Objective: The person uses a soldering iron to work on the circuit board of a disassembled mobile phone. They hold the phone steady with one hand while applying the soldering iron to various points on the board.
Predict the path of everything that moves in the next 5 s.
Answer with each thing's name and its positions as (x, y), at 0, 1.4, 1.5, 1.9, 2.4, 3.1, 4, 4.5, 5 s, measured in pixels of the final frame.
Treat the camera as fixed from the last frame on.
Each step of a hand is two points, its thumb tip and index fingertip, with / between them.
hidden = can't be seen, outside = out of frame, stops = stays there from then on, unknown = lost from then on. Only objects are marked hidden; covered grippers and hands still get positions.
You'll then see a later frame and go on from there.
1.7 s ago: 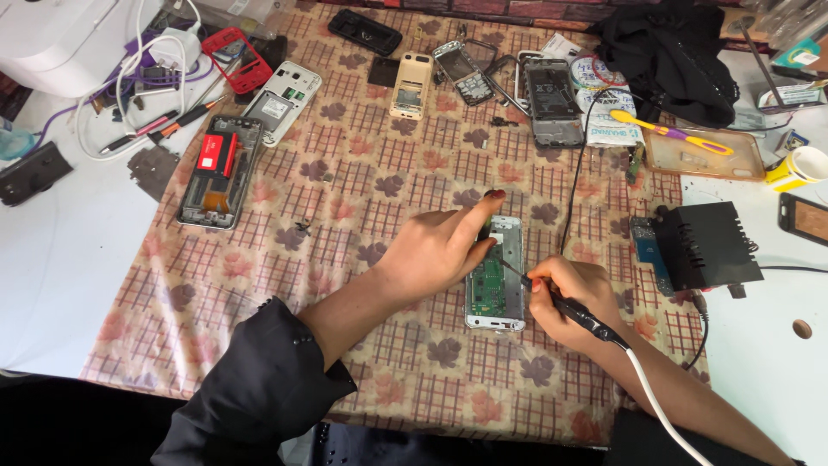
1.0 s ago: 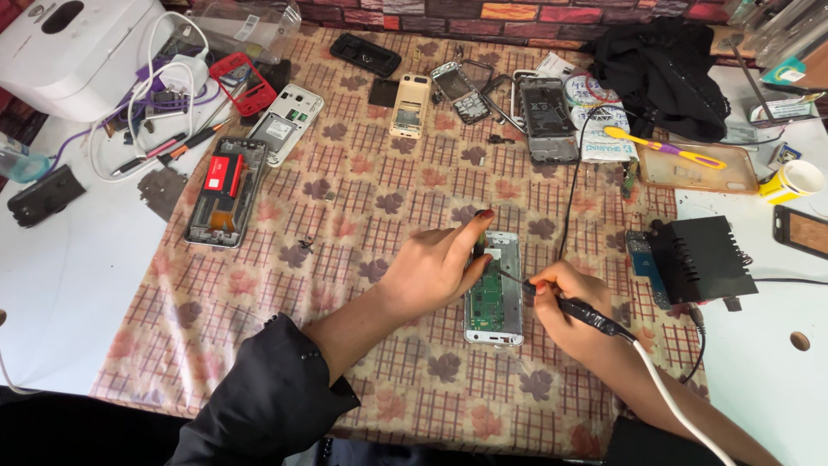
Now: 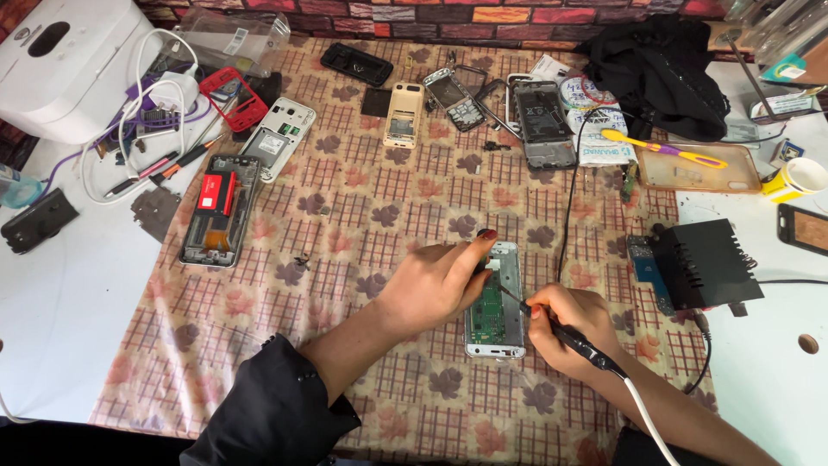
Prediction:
black soldering iron with white cord: (571, 337) (570, 335) (569, 335) (572, 324) (579, 320) (571, 331) (582, 312) stops
right hand: (536, 307)/(535, 306) (536, 307)/(534, 306) (533, 308)/(533, 306) (538, 303)/(536, 301) (544, 299)/(539, 300) (538, 305)/(536, 304) (548, 291)/(543, 295) (543, 299)/(537, 298) (545, 292)/(539, 297)

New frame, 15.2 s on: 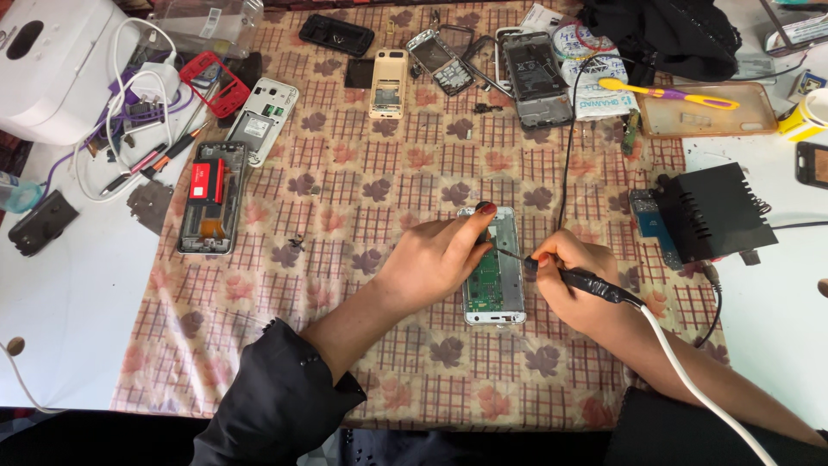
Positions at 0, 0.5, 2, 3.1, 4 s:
black soldering iron with white cord: (577, 278) (574, 279) (580, 268) (582, 267) (596, 271)
left hand: (486, 246)/(488, 203) (487, 247)/(489, 205) (488, 248)/(488, 203) (490, 255)/(497, 228) (482, 241)/(473, 194)
right hand: (542, 258)/(542, 261) (540, 258)/(540, 260) (550, 247)/(546, 250) (549, 253)/(548, 256) (561, 255)/(553, 259)

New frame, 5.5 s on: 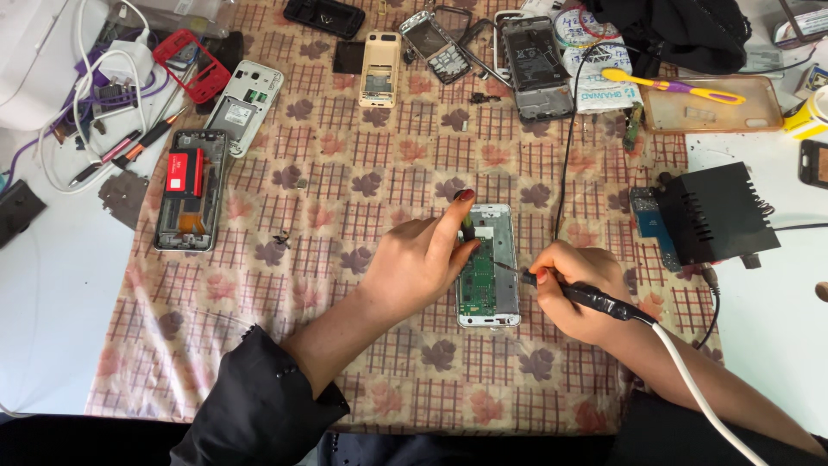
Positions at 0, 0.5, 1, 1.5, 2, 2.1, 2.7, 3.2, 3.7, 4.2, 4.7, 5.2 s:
black soldering iron with white cord: (582, 294) (582, 291) (589, 277) (590, 275) (584, 279) (587, 282) (584, 292) (580, 294) (584, 293) (591, 291) (596, 297) (596, 299)

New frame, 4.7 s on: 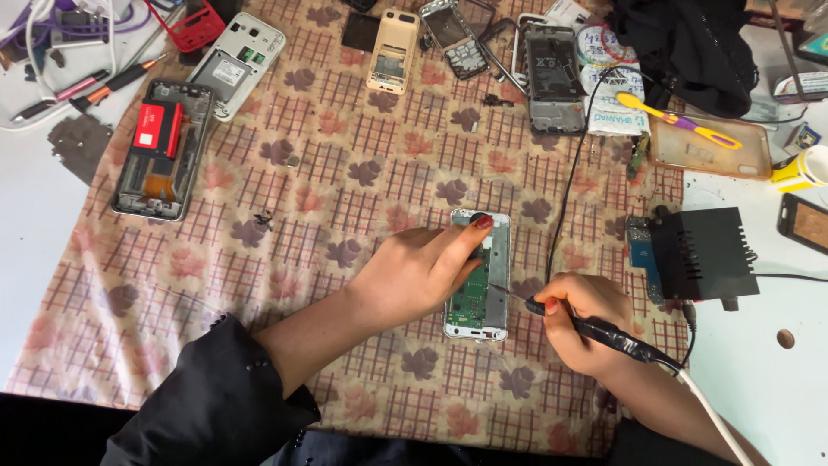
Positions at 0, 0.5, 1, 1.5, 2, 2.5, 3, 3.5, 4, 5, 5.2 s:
black soldering iron with white cord: (593, 328) (591, 328) (594, 334) (592, 334) (595, 315) (632, 300) (606, 302) (606, 306) (605, 308) (599, 295) (598, 301)
small green and black screwdriver: (476, 246) (477, 245) (479, 248) (480, 248) (480, 248) (480, 247) (482, 248) (480, 248) (480, 248) (483, 250) (492, 257)
left hand: (473, 263)/(482, 220) (474, 260)/(484, 212) (475, 262)/(487, 216) (475, 260)/(488, 214) (476, 264)/(488, 216) (477, 262)/(488, 214) (478, 262)/(489, 215) (478, 263)/(488, 213) (478, 263)/(488, 214) (471, 260)/(492, 222) (479, 266)/(504, 247)
right hand: (550, 299)/(547, 297) (548, 299)/(545, 298) (533, 292)/(540, 297) (529, 293)/(536, 297) (519, 303)/(539, 296) (567, 288)/(569, 281) (548, 295)/(554, 299) (544, 294)/(551, 296) (544, 297)/(553, 297) (543, 288)/(549, 298) (538, 291)/(544, 298)

